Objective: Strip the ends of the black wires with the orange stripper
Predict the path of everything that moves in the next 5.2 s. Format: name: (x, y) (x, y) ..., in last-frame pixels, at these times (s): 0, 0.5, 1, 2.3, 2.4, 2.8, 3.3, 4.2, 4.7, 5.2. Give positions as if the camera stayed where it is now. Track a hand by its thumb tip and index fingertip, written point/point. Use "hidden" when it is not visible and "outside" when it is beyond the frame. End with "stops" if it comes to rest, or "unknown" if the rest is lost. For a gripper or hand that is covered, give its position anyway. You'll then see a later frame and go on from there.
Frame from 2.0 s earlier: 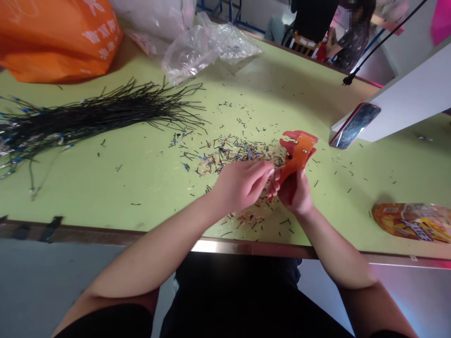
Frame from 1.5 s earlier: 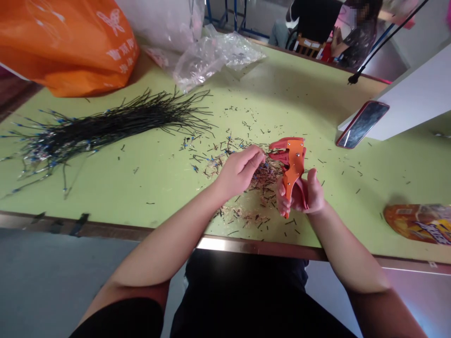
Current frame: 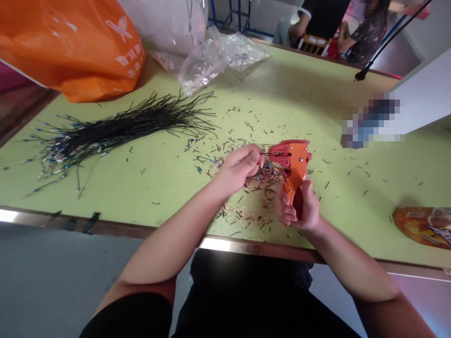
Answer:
orange wire stripper: (295, 169) (375, 153) hidden (272, 161) (268, 165) (256, 157) (256, 160) (252, 156) stops
short black wires: (264, 154) (231, 121) (256, 154) hidden hidden hidden hidden hidden hidden hidden
left hand: (264, 151)/(258, 167) (221, 117)/(221, 136) (257, 151)/(254, 161) (269, 168)/(266, 174) unknown
right hand: (307, 181)/(286, 206) (360, 148)/(353, 150) unknown

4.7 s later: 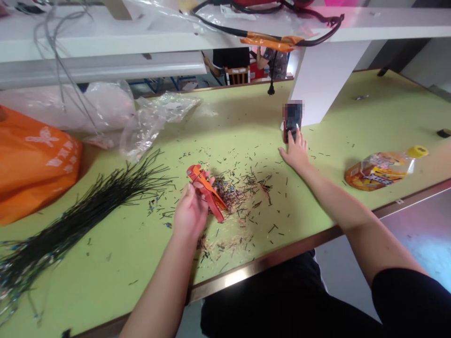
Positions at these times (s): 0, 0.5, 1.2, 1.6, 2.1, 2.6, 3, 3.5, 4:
orange wire stripper: (205, 191) (206, 189) (206, 189) (206, 189) (208, 189) (231, 181) (254, 165) (251, 170) (254, 166)
short black wires: hidden hidden hidden hidden hidden (217, 191) (190, 186) (217, 190) (231, 197)
left hand: (191, 181)/(200, 187) (191, 181)/(200, 189) (191, 182)/(199, 188) (191, 182)/(199, 189) (196, 187)/(205, 191) (207, 198)/(214, 200) (185, 191)/(196, 191) (219, 188)/(223, 192) (232, 200)/(230, 203)
right hand: (279, 146)/(290, 131) (286, 142)/(298, 127) (280, 143)/(289, 128) (286, 146)/(297, 134) (244, 178)/(241, 162) (223, 202)/(221, 197) (245, 176)/(243, 176) (252, 172)/(246, 182) (254, 168)/(248, 178)

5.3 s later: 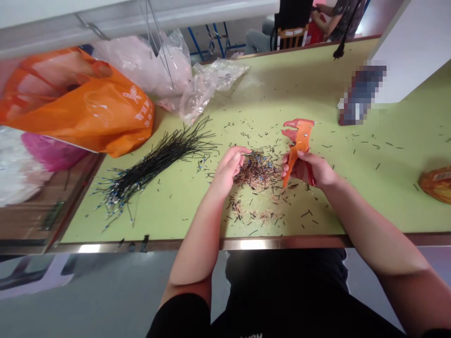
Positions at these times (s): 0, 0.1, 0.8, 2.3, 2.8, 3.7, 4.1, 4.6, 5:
orange wire stripper: (299, 148) (295, 150) (283, 159) (286, 160) (285, 158) (282, 167) (280, 169) stops
short black wires: (250, 153) (251, 159) (269, 165) hidden (270, 163) (256, 153) (259, 155) (257, 156) (255, 153)
left hand: (240, 153)/(251, 156) (241, 153)/(250, 163) (264, 166)/(268, 168) (272, 174)/(276, 175) (263, 167)/(269, 172) (249, 155)/(253, 161) (252, 156)/(256, 160) (251, 156)/(254, 160) (247, 154)/(251, 159)
right hand: (297, 152)/(286, 162) (293, 154)/(283, 164) (284, 164)/(272, 177) (291, 160)/(269, 176) (290, 155)/(278, 179) (294, 156)/(276, 187) (289, 162)/(274, 190) (285, 164)/(269, 186) (288, 163)/(269, 188)

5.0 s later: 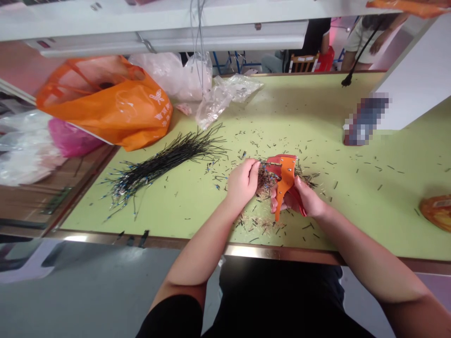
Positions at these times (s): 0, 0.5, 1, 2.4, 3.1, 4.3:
orange wire stripper: (285, 179) (284, 180) (286, 178) (331, 155) (290, 178) (393, 152)
short black wires: (264, 162) (265, 164) (267, 165) (222, 146) (258, 165) hidden
left hand: (257, 162)/(259, 167) (259, 164)/(262, 168) (260, 164)/(263, 169) (217, 148)/(226, 152) (253, 162)/(257, 167) (199, 145)/(209, 153)
right hand: (296, 175)/(275, 197) (290, 178)/(274, 197) (287, 176)/(279, 199) (334, 152)/(316, 166) (303, 176)/(277, 196) (379, 153)/(346, 165)

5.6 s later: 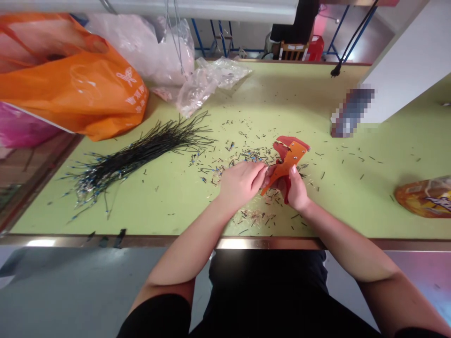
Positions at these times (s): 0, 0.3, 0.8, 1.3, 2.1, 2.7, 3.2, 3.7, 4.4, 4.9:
orange wire stripper: (288, 162) (289, 162) (292, 159) (276, 171) (274, 173) (275, 169) (295, 159) (280, 165) (282, 165) (283, 162)
short black wires: (269, 166) (274, 168) (277, 171) (256, 156) (255, 159) (251, 157) (237, 146) (266, 165) (273, 170) (253, 156)
left hand: (263, 168)/(264, 169) (267, 172)/(269, 172) (269, 174)/(271, 174) (248, 156)/(253, 160) (249, 157)/(251, 164) (244, 155)/(246, 164) (233, 148)/(236, 152) (263, 166)/(261, 170) (270, 173)/(268, 176) (248, 157)/(254, 161)
right hand: (293, 164)/(271, 178) (291, 163)/(273, 179) (293, 159)/(277, 177) (291, 162)/(267, 190) (278, 168)/(270, 195) (281, 171)/(268, 195) (295, 165)/(275, 171) (282, 169)/(262, 175) (284, 166)/(269, 185) (296, 152)/(273, 178)

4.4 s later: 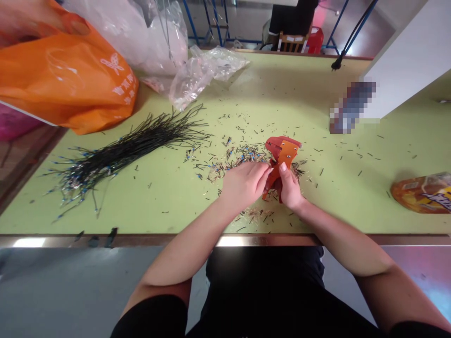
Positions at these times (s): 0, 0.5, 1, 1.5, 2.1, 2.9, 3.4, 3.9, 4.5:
orange wire stripper: (281, 161) (282, 158) (276, 166) (274, 166) (340, 138) (283, 160) (286, 159) (286, 159) (276, 161)
short black wires: (272, 166) (252, 151) (255, 154) (254, 156) (259, 158) (267, 162) hidden hidden (253, 151)
left hand: (269, 169)/(267, 172) (247, 153)/(253, 157) (244, 156)/(246, 157) (242, 157)/(246, 161) (206, 131)/(209, 137) (261, 164)/(261, 165) (268, 170)/(270, 173) (268, 170)/(270, 173) (250, 154)/(252, 156)
right hand: (284, 162)/(267, 181) (296, 148)/(272, 174) (291, 160)/(268, 187) (278, 163)/(271, 190) (332, 140)/(310, 159) (284, 163)/(264, 168) (288, 162)/(265, 159) (283, 163)/(256, 172) (291, 152)/(267, 179)

